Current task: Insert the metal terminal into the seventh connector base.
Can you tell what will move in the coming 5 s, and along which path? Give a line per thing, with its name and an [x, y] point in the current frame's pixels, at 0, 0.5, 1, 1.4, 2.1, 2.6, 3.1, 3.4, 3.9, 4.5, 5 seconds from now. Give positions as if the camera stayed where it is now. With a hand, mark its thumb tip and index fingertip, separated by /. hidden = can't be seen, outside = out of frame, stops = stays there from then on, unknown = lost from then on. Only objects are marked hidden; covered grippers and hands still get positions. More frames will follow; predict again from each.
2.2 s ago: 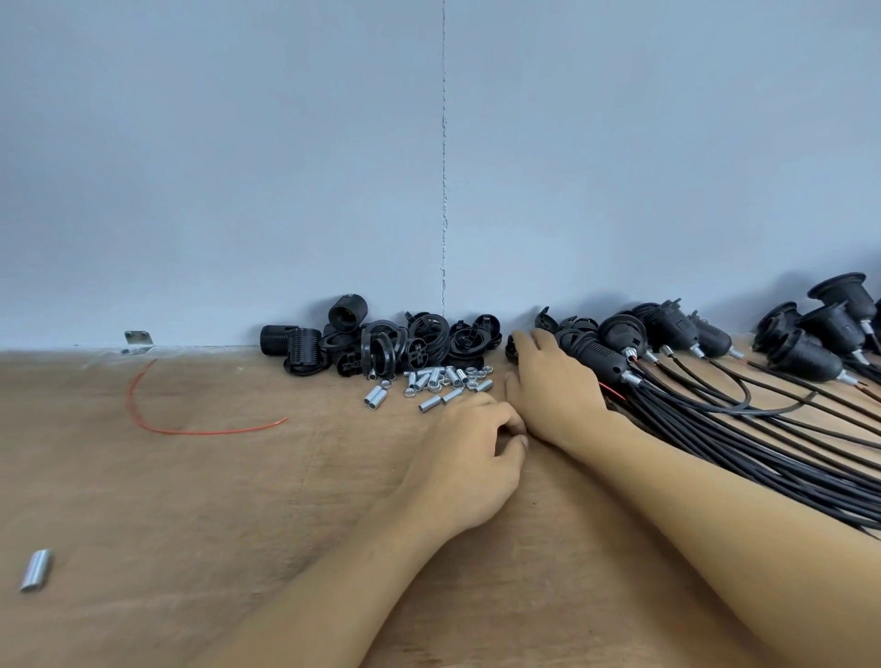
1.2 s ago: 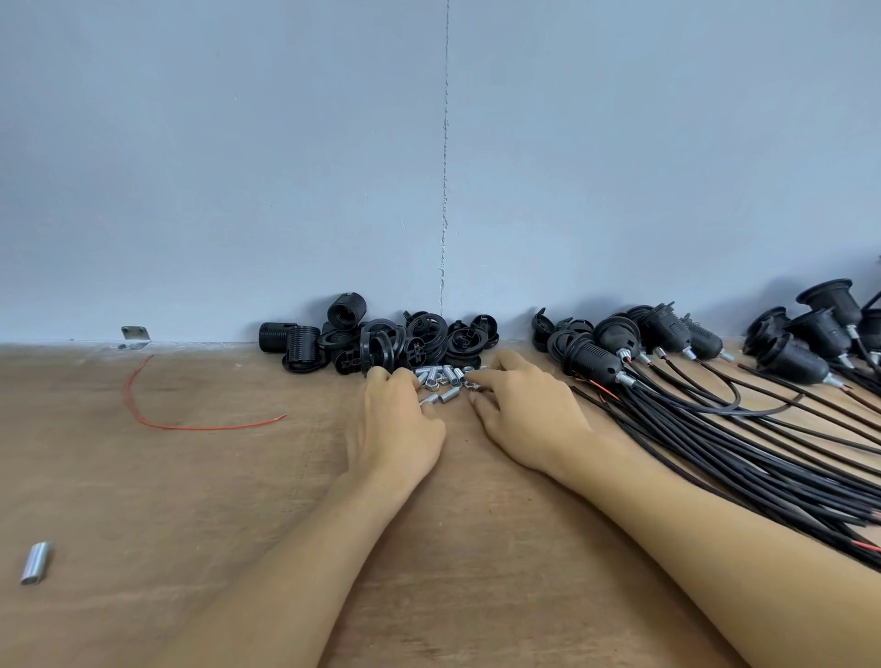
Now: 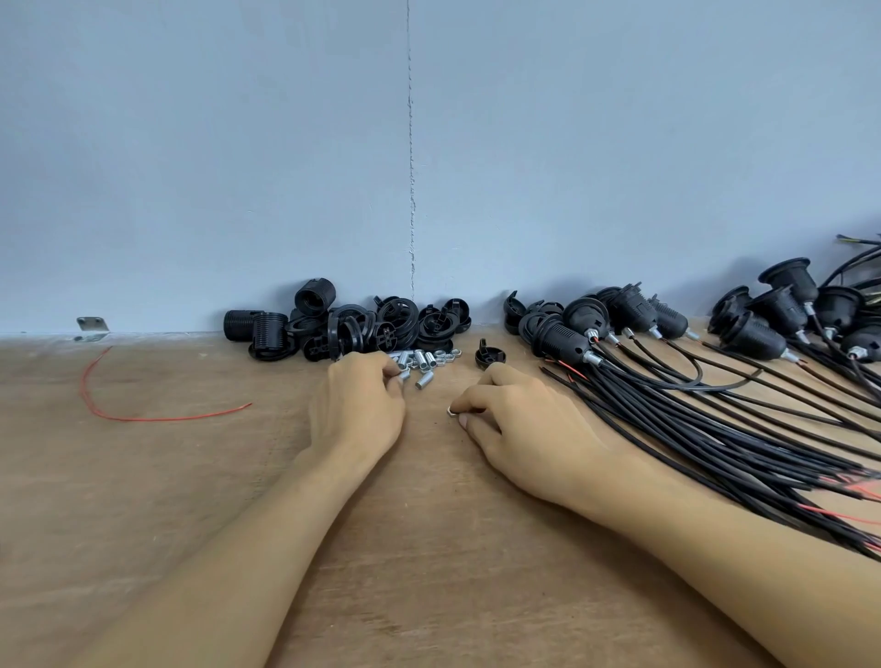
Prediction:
silver threaded metal tube: hidden hidden [468, 409] [472, 404] [466, 378] [469, 381] [470, 378] stops
small silver nut: [452, 410] [459, 408] [473, 404] hidden hidden [466, 380] [468, 376] [473, 379] hidden hidden hidden
left hand: [393, 369]/[399, 362] [439, 389]/[449, 369] [470, 409]/[495, 371] [459, 406]/[459, 405] [453, 367]/[461, 364] [461, 380]/[465, 366] [461, 366]/[468, 369] [473, 383]/[470, 373] [475, 380]/[471, 372] [466, 379]/[463, 370] [464, 376]/[461, 367]
right hand: [458, 407]/[445, 401] [477, 405]/[445, 399] [476, 407]/[455, 405] [476, 401]/[470, 398] [474, 381]/[465, 374] [473, 375]/[469, 374] [475, 368]/[472, 377] [479, 360]/[479, 383] [475, 365]/[475, 373] [479, 357]/[478, 383] [473, 370]/[473, 373]

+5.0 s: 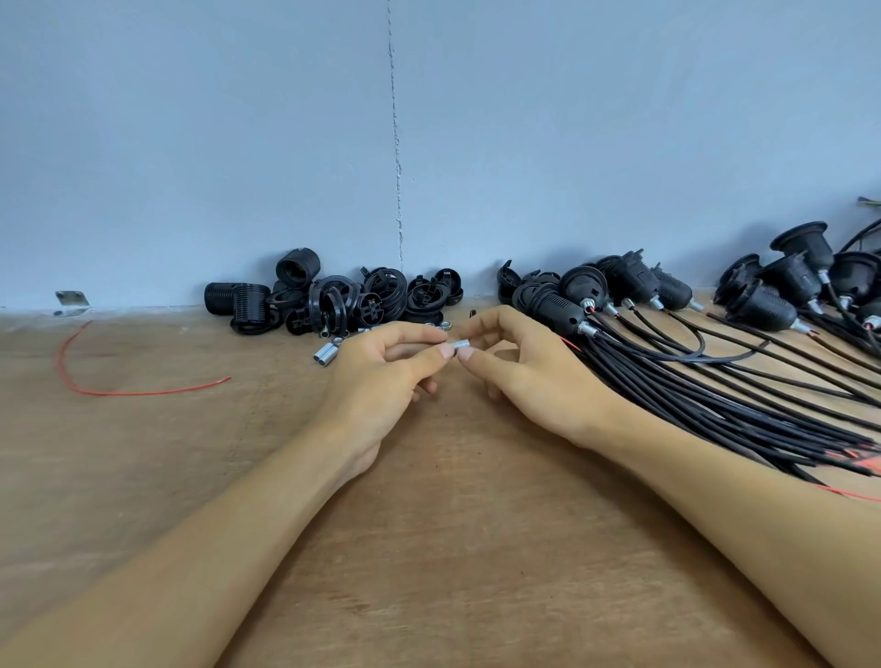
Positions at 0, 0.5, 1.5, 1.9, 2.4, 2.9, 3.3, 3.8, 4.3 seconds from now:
black plastic connector base cap: [474, 315] [474, 315] [474, 315] [474, 315] [474, 315] [487, 309] [474, 319] [445, 319] [459, 321]
silver threaded metal tube: [460, 346] [459, 349] [463, 340] [462, 342] [481, 343] [473, 351] [469, 352] [453, 341] [434, 330]
small silver nut: hidden [450, 349] [461, 340] [463, 342] [481, 343] [471, 351] [469, 352] [456, 341] hidden
left hand: [450, 348]/[446, 338] [455, 354]/[447, 333] [464, 361]/[453, 338] [448, 380]/[448, 347] [457, 378]/[466, 367] [455, 373]/[466, 367] [456, 371]/[467, 370] [437, 356]/[452, 352] [441, 362]/[453, 358]
right hand: [458, 341]/[459, 345] [463, 331]/[461, 353] [470, 327]/[472, 363] [470, 328]/[467, 362] [484, 347]/[485, 342] [476, 352]/[478, 344] [470, 349]/[478, 345] [455, 340]/[458, 336] [445, 328]/[445, 326]

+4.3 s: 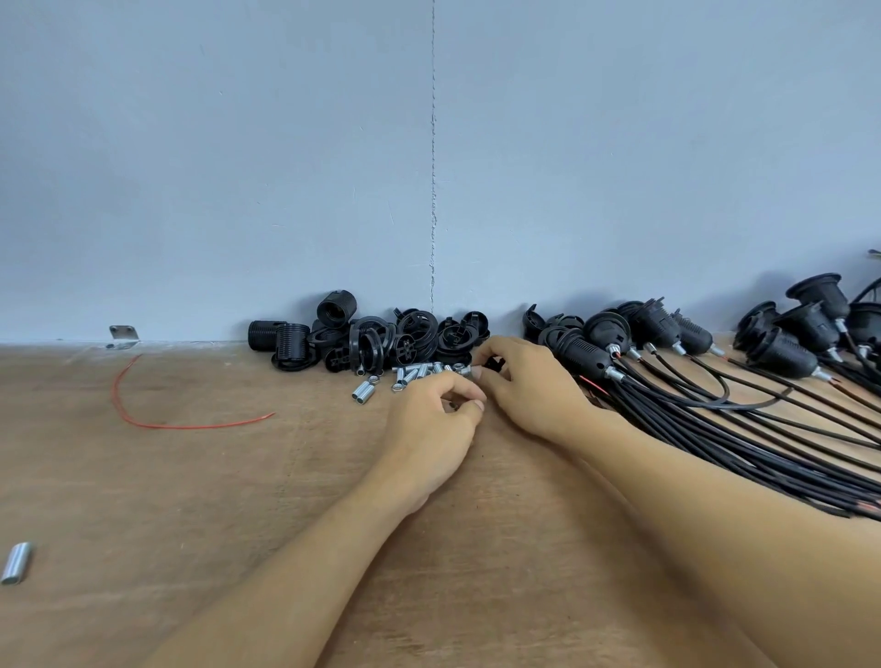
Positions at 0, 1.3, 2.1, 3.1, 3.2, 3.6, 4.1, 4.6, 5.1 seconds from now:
black plastic connector base cap: [493, 364] [477, 398] [481, 398] [481, 398] [481, 398] [482, 393] [482, 394] [468, 382] [477, 389]
silver threaded metal tube: [467, 370] [501, 394] [498, 396] [496, 398] [497, 398] [497, 396] [498, 394] [506, 404] [507, 402]
left hand: [476, 402]/[489, 400] [486, 423]/[478, 369] [489, 414]/[481, 370] [503, 401]/[488, 370] [503, 402]/[489, 371] [504, 392]/[498, 373] [498, 403]/[492, 365] [489, 379]/[480, 360] [488, 386]/[487, 363]
right hand: [477, 369]/[477, 366] [506, 402]/[504, 389] [503, 399]/[503, 395] [501, 382]/[503, 417] [501, 382]/[500, 416] [506, 378]/[513, 421] [504, 382]/[515, 427] [505, 388]/[525, 429] [505, 386]/[524, 429]

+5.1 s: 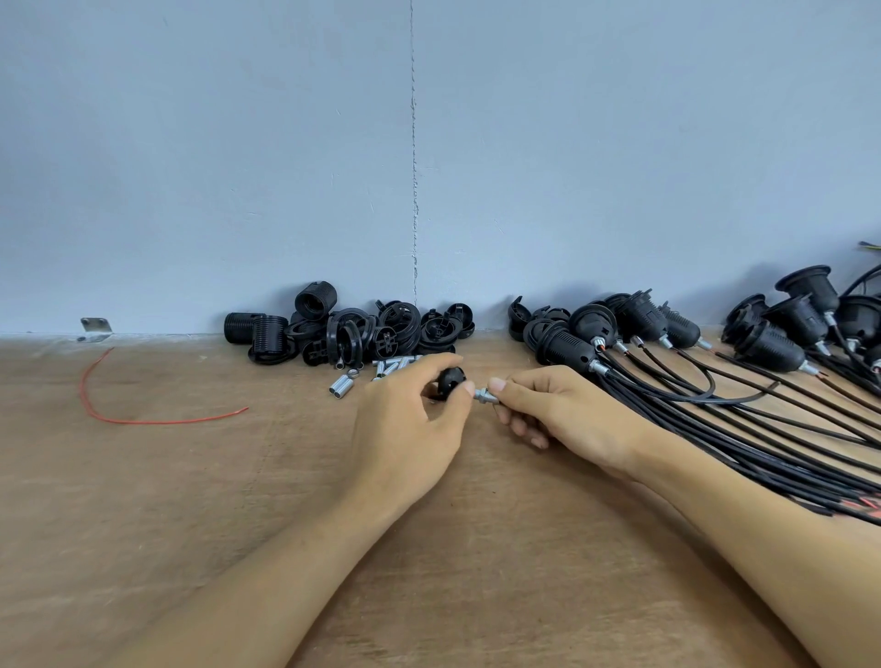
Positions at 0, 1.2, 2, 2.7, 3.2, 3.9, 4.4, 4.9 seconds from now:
black plastic connector base cap: [450, 383] [460, 386] [456, 388] [458, 387] [463, 390] [470, 389] [457, 383] [456, 374]
silver threaded metal tube: [486, 397] [484, 391] [473, 388] [476, 388] [481, 390] [489, 390] [475, 380] [481, 379]
small silver nut: [485, 395] [481, 390] [471, 388] [475, 388] [479, 390] [486, 390] [474, 380] [476, 377]
left hand: [466, 381]/[466, 357] [477, 398]/[473, 360] [469, 392]/[464, 355] [465, 397]/[468, 358] [470, 399]/[472, 362] [477, 399]/[479, 362] [473, 391]/[465, 357] [464, 393]/[459, 350]
right hand: [484, 380]/[503, 424] [485, 370]/[500, 420] [479, 383]/[484, 403] [485, 374]/[495, 409] [486, 374]/[500, 412] [494, 361]/[511, 418] [478, 373]/[480, 390] [479, 384]/[481, 378]

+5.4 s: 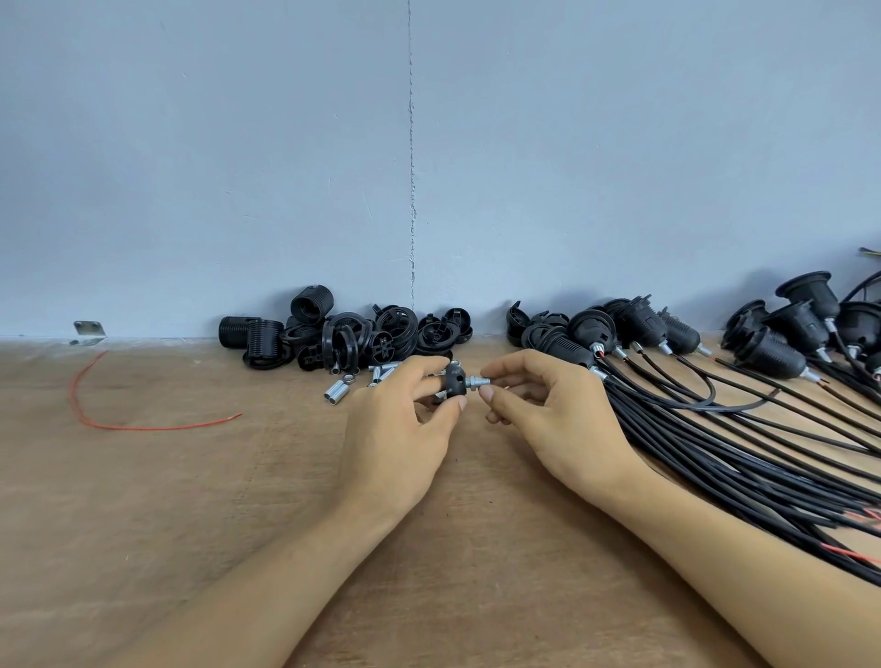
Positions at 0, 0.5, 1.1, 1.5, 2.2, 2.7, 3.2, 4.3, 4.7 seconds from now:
black plastic connector base cap: [454, 380] [462, 382] [460, 380] [463, 385] [463, 381] [473, 363] [456, 407] [466, 411] [467, 391]
silver threaded metal tube: [478, 381] [486, 387] [483, 384] [484, 393] [480, 387] [491, 368] [473, 399] [481, 399] [486, 389]
small silver nut: [472, 381] [478, 387] [476, 383] [477, 392] [477, 387] [488, 368] [470, 399] [479, 401] [483, 389]
left hand: [459, 398]/[450, 359] [465, 402]/[463, 362] [465, 401]/[463, 360] [461, 398]/[462, 365] [461, 399]/[461, 364] [463, 372]/[458, 422] [464, 370]/[475, 392] [472, 368]/[478, 412] [488, 403]/[481, 370]
right hand: [487, 392]/[482, 379] [495, 356]/[494, 407] [484, 375]/[484, 397] [495, 358]/[488, 403] [482, 381]/[488, 409] [494, 359]/[500, 408] [471, 388]/[495, 433] [477, 378]/[505, 423] [484, 373]/[507, 411]

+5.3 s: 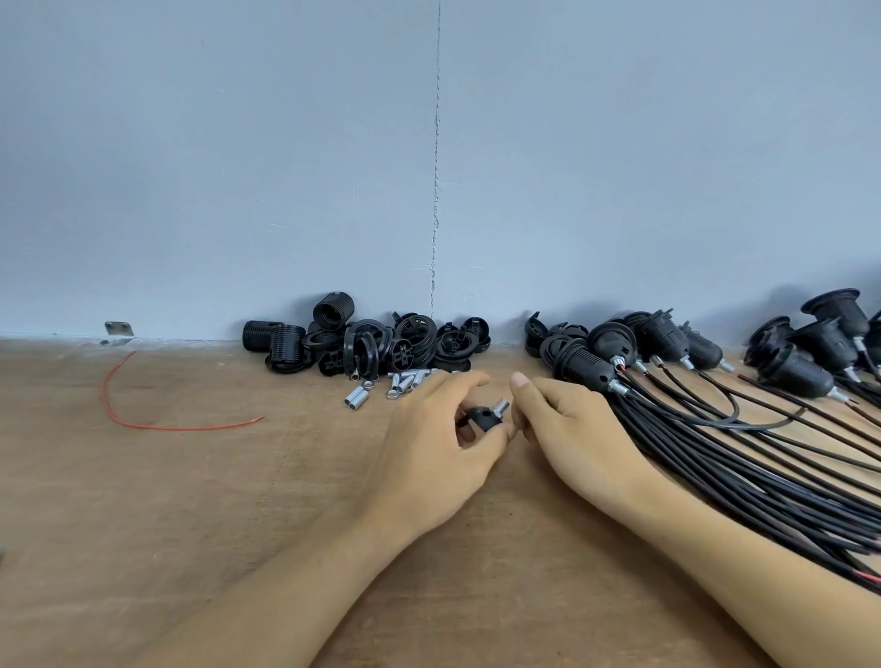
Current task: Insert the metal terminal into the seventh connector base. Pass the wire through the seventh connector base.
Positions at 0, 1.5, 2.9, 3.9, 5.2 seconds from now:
black plastic connector base cap: [483, 419] [438, 392] [423, 366] [448, 373] [473, 371]
silver threaded metal tube: [501, 408] [455, 387] hidden [465, 376] hidden
black cable: hidden [502, 392] [527, 356] [515, 381] [521, 411]
left hand: [511, 420]/[497, 374] [449, 364]/[448, 371] [407, 357]/[423, 366] [443, 362]/[447, 349] [475, 381]/[476, 342]
right hand: [516, 380]/[528, 427] [509, 405]/[505, 390] [557, 356]/[561, 391] [534, 377]/[546, 405] [529, 361]/[503, 393]

